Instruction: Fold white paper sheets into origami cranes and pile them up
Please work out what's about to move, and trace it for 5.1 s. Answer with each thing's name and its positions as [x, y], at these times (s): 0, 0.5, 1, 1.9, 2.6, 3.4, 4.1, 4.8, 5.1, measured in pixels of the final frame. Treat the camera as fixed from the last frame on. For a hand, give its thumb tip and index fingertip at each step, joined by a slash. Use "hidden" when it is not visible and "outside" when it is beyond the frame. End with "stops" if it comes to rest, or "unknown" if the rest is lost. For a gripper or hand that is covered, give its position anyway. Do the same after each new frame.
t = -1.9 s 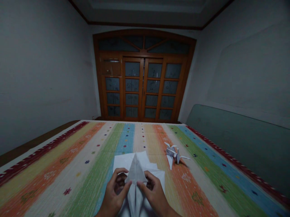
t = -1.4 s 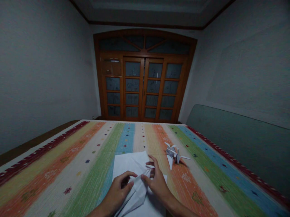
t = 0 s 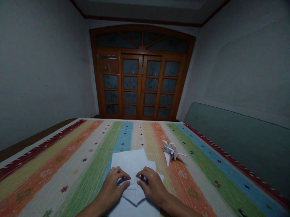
left hand: [129, 183]/[131, 181] [128, 184]/[132, 186] [123, 184]/[126, 187] [118, 189]/[122, 190] [121, 191]/[127, 193] [121, 188]/[123, 191] [116, 188]/[120, 190] [119, 195]/[129, 198] [118, 188]/[122, 198]
right hand: [140, 183]/[136, 179] [143, 183]/[136, 183] [141, 181]/[137, 185] [134, 209]/[133, 190] [136, 197]/[132, 195] [138, 189]/[135, 193] [137, 196]/[136, 195] [137, 194]/[135, 194] [142, 202]/[138, 198]

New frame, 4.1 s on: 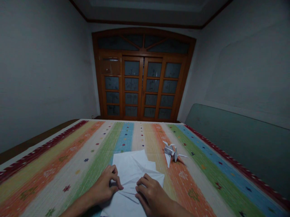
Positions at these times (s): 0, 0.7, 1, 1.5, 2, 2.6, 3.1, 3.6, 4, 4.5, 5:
partly folded white paper crane: [130, 193] [131, 194] [130, 193] [131, 195] [133, 191] [132, 186] [134, 189] [135, 194] [134, 191] [133, 195] [132, 197]
left hand: [117, 188]/[121, 190] [120, 194]/[130, 198] [119, 188]/[123, 197] [117, 191]/[122, 194] [122, 192]/[131, 187] [128, 177]/[128, 183] [127, 191]/[129, 188] [127, 195]/[126, 195] [125, 188]/[126, 188] [124, 189]/[125, 189] [120, 190]/[126, 194]
right hand: [138, 196]/[136, 195] [137, 194]/[136, 194] [142, 201]/[138, 198] [142, 196]/[141, 199] [142, 188]/[138, 189] [134, 189]/[133, 188] [142, 189]/[141, 185] [141, 189]/[140, 186] [140, 193]/[138, 180] [141, 187]/[136, 186] [143, 199]/[139, 197]

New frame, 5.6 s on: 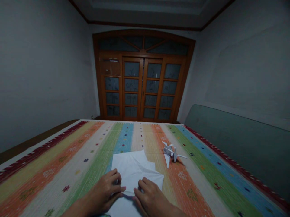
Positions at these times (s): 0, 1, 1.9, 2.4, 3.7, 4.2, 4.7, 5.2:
partly folded white paper crane: [129, 195] [130, 195] [131, 196] [133, 194] [133, 192] [134, 191] [137, 190] [135, 186]
left hand: [122, 190]/[127, 192] [123, 192]/[126, 192] [124, 199]/[132, 199] [126, 198]/[131, 199] [127, 190]/[129, 195] [126, 192]/[132, 193] [127, 192]/[136, 190] [127, 188]/[135, 182]
right hand: [133, 200]/[134, 195] [139, 199]/[133, 192] [140, 200]/[135, 198] [141, 203]/[138, 200] [139, 186]/[136, 187] [139, 185]/[135, 183] [143, 199]/[137, 188] [143, 189]/[136, 183]

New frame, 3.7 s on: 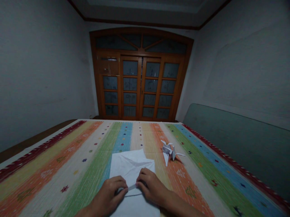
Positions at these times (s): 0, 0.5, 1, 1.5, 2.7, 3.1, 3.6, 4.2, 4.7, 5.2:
partly folded white paper crane: [132, 190] [134, 190] [137, 188] [135, 185] [137, 187] [136, 189] [135, 189] [136, 189] [135, 190] [132, 193]
left hand: [127, 189]/[129, 194] [125, 191]/[132, 192] [126, 190]/[136, 188] [127, 186]/[134, 180] [129, 187]/[135, 188] [129, 189]/[134, 191] [129, 188]/[134, 192] [129, 187]/[135, 188] [123, 195]/[134, 189] [128, 188]/[135, 186]
right hand: [139, 184]/[136, 185] [138, 183]/[134, 182] [143, 197]/[136, 187] [142, 187]/[135, 182] [142, 185]/[136, 182] [142, 189]/[134, 190] [138, 192]/[135, 190] [140, 183]/[137, 182] [138, 188]/[136, 186] [140, 191]/[133, 187]

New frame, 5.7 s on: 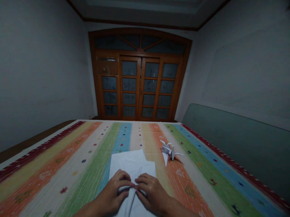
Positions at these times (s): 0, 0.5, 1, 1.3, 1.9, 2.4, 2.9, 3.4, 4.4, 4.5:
partly folded white paper crane: [132, 193] [134, 194] [133, 191] [133, 191] [133, 185] [133, 185] [135, 179] [136, 177] [136, 173] [136, 174]
left hand: [127, 193]/[137, 188] [129, 189]/[134, 190] [127, 190]/[130, 194] [126, 192]/[130, 193] [131, 185]/[128, 187] [129, 184]/[129, 177] [132, 184]/[132, 178] [134, 177]/[134, 176] [134, 180]/[130, 176] [134, 181]/[131, 177]
right hand: [137, 192]/[133, 192] [139, 190]/[134, 188] [141, 195]/[135, 190] [139, 196]/[136, 194] [138, 187]/[138, 178] [137, 188]/[139, 176] [135, 185]/[136, 183] [135, 176]/[133, 180] [132, 181]/[134, 181] [133, 181]/[135, 183]

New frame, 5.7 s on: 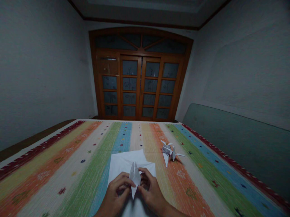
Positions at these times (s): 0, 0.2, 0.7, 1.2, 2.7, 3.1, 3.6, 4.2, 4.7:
partly folded white paper crane: [135, 178] [135, 180] [133, 182] [134, 183] [129, 190] [129, 190] [129, 195] [135, 181] [135, 186]
left hand: [131, 189]/[135, 191] [133, 187]/[136, 192] [135, 187]/[137, 193] [134, 189]/[137, 191] [132, 199]/[131, 187] [133, 196]/[131, 186] [134, 202]/[131, 191] [133, 186]/[130, 180] [136, 194]/[133, 182]
right hand: [134, 187]/[133, 173] [136, 189]/[136, 170] [135, 186]/[134, 175] [137, 190]/[134, 177] [138, 190]/[134, 193] [135, 192]/[132, 194] [138, 194]/[132, 200] [144, 186]/[144, 175] [146, 187]/[144, 177]

